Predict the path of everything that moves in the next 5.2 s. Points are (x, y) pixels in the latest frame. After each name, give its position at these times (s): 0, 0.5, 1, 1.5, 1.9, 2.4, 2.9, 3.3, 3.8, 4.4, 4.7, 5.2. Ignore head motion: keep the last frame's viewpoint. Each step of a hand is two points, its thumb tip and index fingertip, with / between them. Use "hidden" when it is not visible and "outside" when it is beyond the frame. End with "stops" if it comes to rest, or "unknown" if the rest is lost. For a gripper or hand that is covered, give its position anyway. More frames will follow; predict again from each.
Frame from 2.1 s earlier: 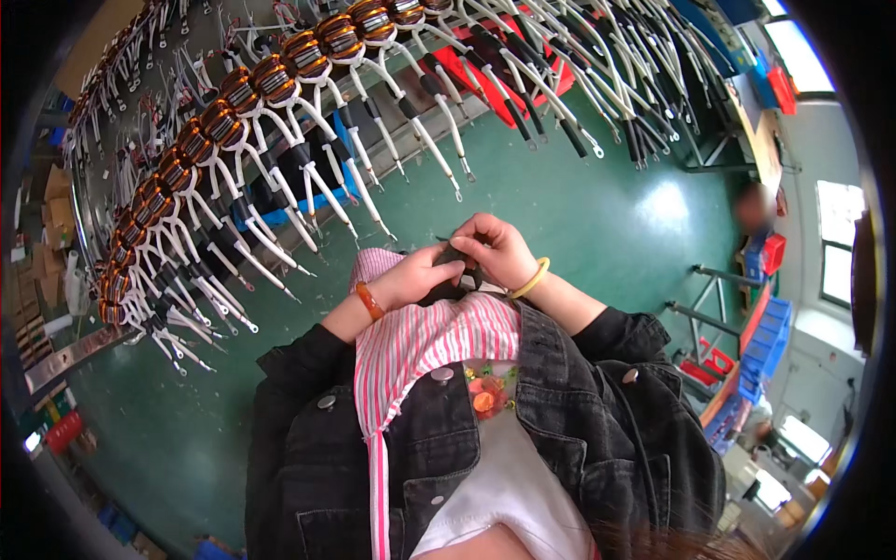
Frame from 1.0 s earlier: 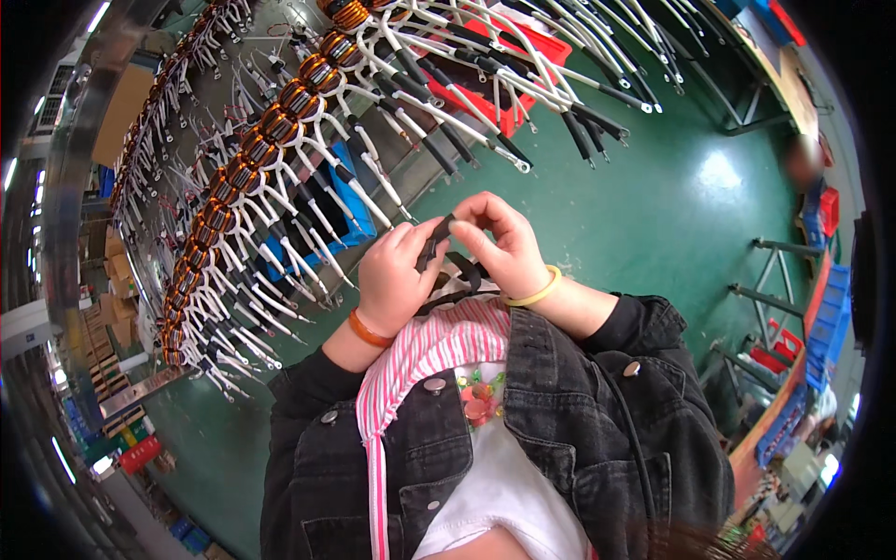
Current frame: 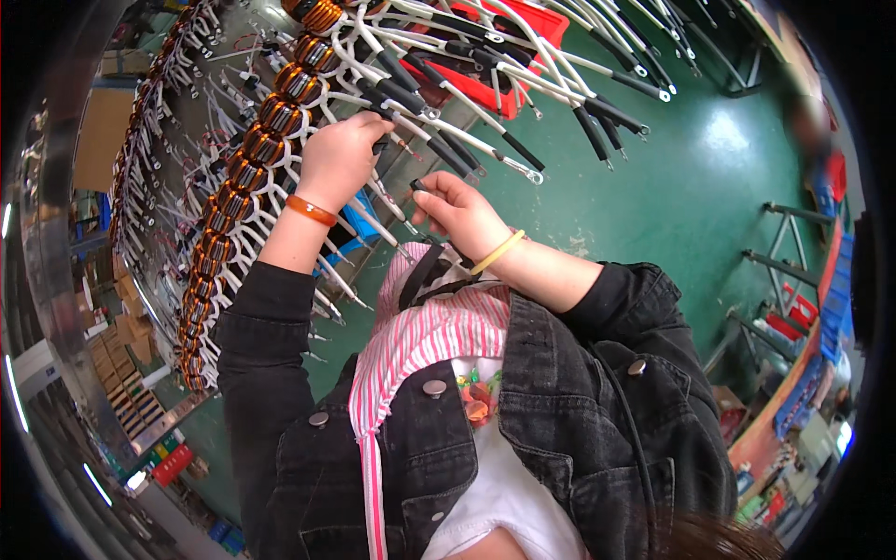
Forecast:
black heat-shrink sleeve: (420, 189) (427, 167) (417, 163) (409, 164) (402, 167) (398, 164) (399, 163) (397, 157) (389, 149) (387, 147) (397, 155) (389, 144)
right hand: (416, 195)/(412, 192) (421, 174)/(424, 169) (409, 163)/(410, 166) (409, 161)/(409, 175) (399, 152)/(391, 173) (396, 165)/(394, 173) (391, 165)/(398, 165) (396, 142)/(392, 160) (385, 145)/(382, 165) (384, 156)/(395, 157) (402, 141)/(390, 163) (386, 141)/(385, 161)

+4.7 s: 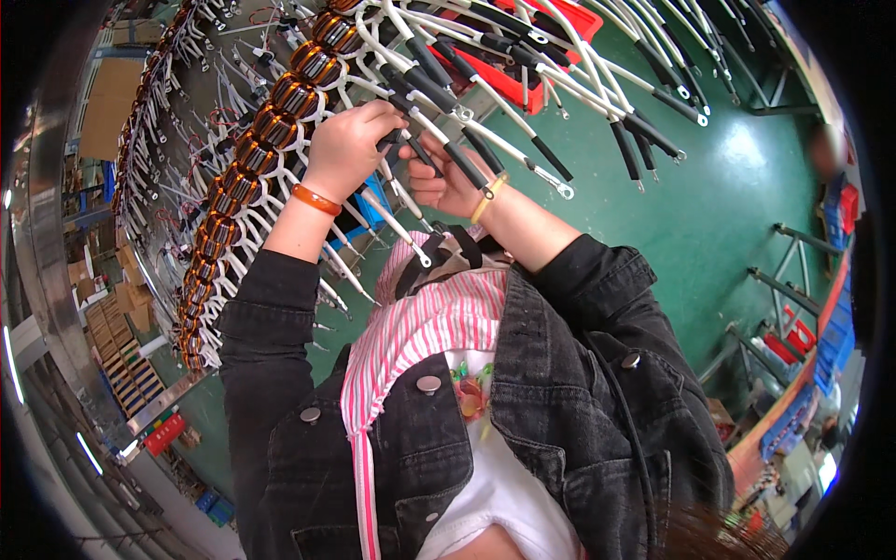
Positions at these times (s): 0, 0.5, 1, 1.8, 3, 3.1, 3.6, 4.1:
bunch of black heat-shrink sleeves: (386, 139) (382, 135) (357, 133) (326, 166) (462, 274) (465, 273) (454, 269) (401, 270)
black heat-shrink sleeve: (419, 150) (410, 136) stops
left hand: (386, 140)/(401, 125) (386, 139)/(399, 122) (373, 131)/(375, 116) (350, 158)/(347, 145) (493, 281)/(486, 249) (499, 289)/(496, 255) (479, 293)/(476, 248) (413, 260)/(401, 231)
right hand: (423, 133)/(409, 155) (406, 131)/(403, 152) (416, 113)/(381, 134) (422, 123)/(393, 138) (477, 263)/(461, 252) (476, 262)/(467, 259) (459, 244)/(458, 242) (438, 217)/(445, 218)

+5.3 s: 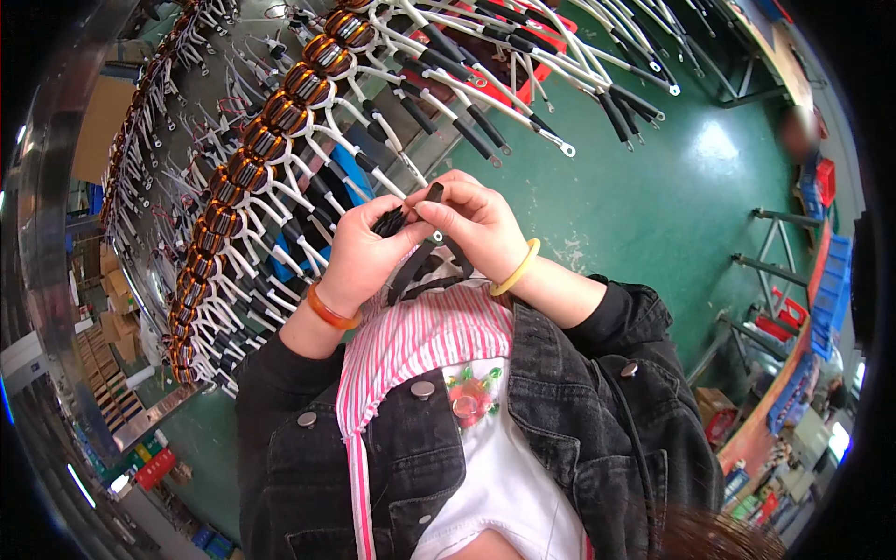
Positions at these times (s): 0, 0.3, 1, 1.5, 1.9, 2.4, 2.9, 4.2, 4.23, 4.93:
bunch of black heat-shrink sleeves: (389, 223) (363, 147) (382, 125) stops
black heat-shrink sleeve: (433, 196) (452, 182) (445, 176) (432, 173) (427, 161) (418, 157) (424, 160) (416, 152) stops
left hand: (429, 226)/(422, 221) (370, 154)/(382, 129) (395, 131)/(398, 115) (393, 136)/(397, 118) stops
right hand: (423, 211)/(414, 207) (445, 178)/(432, 186) (437, 183)/(438, 192) (428, 164)/(418, 186) (418, 148)/(412, 165) (409, 150)/(403, 173) (415, 138)/(400, 160) (416, 141)/(408, 153) (417, 141)/(410, 153) (405, 144)/(405, 166)

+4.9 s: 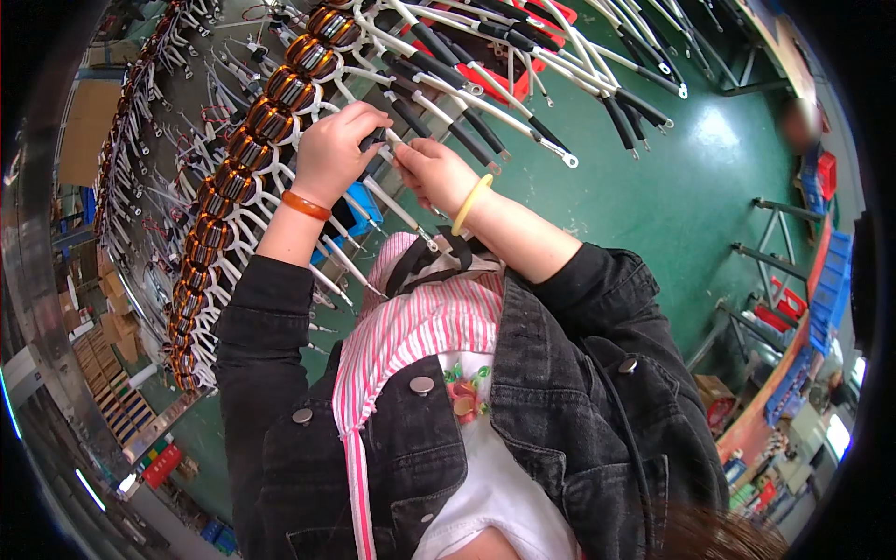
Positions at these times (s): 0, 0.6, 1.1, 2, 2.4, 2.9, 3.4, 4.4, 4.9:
bunch of black heat-shrink sleeves: (372, 137) (360, 131) (359, 132) (417, 261) (416, 273) (411, 275) (448, 276) (457, 264) (425, 262)
left hand: (378, 143)/(386, 125) (368, 136)/(376, 116) (369, 135)/(376, 117) (447, 278)/(449, 252) (446, 293)/(452, 251) (433, 292)/(437, 255) (466, 295)/(469, 280) (482, 263)/(475, 225) (454, 269)/(455, 230)
right hand: (396, 149)/(396, 172) (398, 142)/(384, 152) (409, 143)/(394, 155) (428, 237)/(433, 233) (424, 258)/(422, 253) (438, 262)/(437, 258) (460, 268)/(458, 258) (472, 242)/(476, 233) (456, 258)/(453, 249)

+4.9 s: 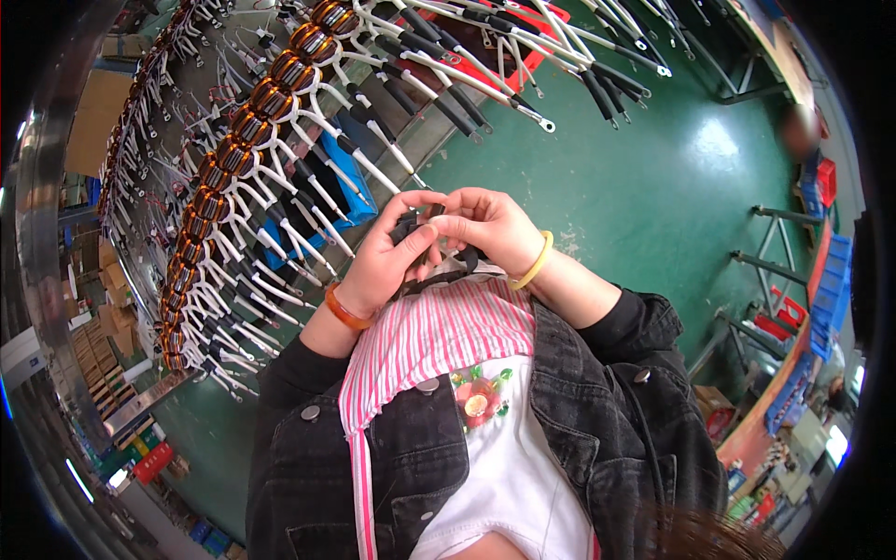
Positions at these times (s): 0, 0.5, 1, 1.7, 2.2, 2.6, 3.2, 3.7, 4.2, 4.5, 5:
bunch of black heat-shrink sleeves: (407, 227) (400, 233) (419, 239) (416, 236) (395, 217) (350, 149) (358, 149) (356, 149) (361, 155) stops
black heat-shrink sleeve: hidden (431, 229) (444, 216) (442, 206) (458, 198) (446, 205) (437, 199) (433, 201) (432, 200) (422, 197) (421, 198)
left hand: (436, 234)/(439, 198) (417, 225)/(420, 206) (446, 243)/(437, 217) (442, 230)/(434, 221) (425, 213)/(420, 205) (379, 151)/(381, 144) (386, 149)/(389, 146) (385, 148)/(389, 145) (389, 158)/(391, 147) (397, 166)/(394, 153) (390, 161)/(394, 153)
right hand: (438, 222)/(437, 217) (440, 221)/(441, 218) (451, 211)/(458, 206) (443, 215)/(440, 205) (456, 190)/(448, 190) (448, 208)/(438, 213) (436, 202)/(428, 207) (437, 197)/(421, 210) (427, 188)/(408, 207) (418, 181)/(399, 194) (418, 172)/(399, 193)

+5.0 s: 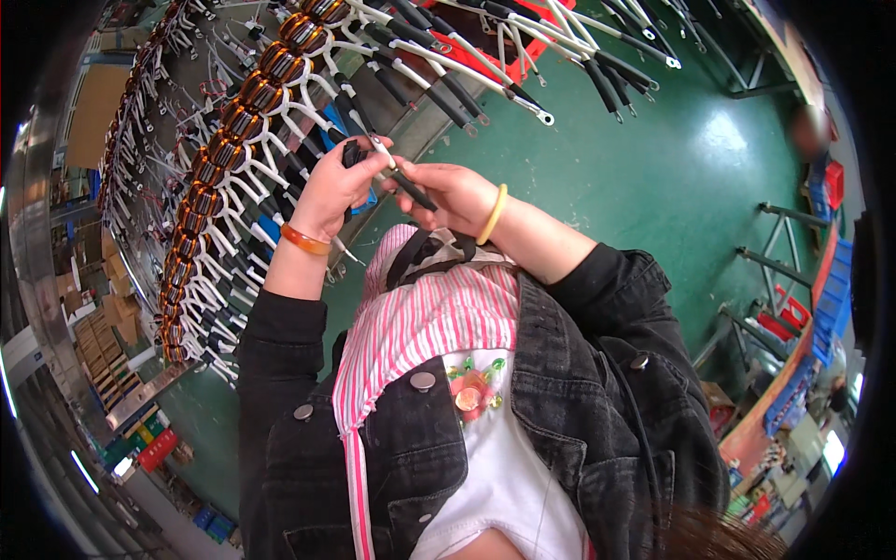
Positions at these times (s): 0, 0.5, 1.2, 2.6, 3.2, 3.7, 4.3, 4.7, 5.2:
bunch of black heat-shrink sleeves: (353, 154) (346, 148) (350, 148) (351, 150) (353, 150) (350, 148) (333, 136) stops
black heat-shrink sleeve: (414, 192) (405, 189) (401, 182) (408, 178) (417, 183) (399, 172) (405, 174) (390, 161) (381, 160)
left hand: (382, 154)/(387, 144) (373, 141)/(385, 141) (376, 140)/(385, 140) (379, 144)/(389, 142) (380, 142)/(388, 142) (378, 142)/(386, 141) (366, 129)/(377, 127) (361, 122)/(372, 131) (359, 124)/(367, 134)
right hand: (411, 165)/(391, 186) (403, 172)/(385, 193) (398, 174)/(390, 192) (401, 160)/(393, 183) (406, 156)/(393, 179) (396, 164)/(402, 172) (399, 152)/(380, 175) (387, 145)/(373, 164) (386, 163)/(367, 181)

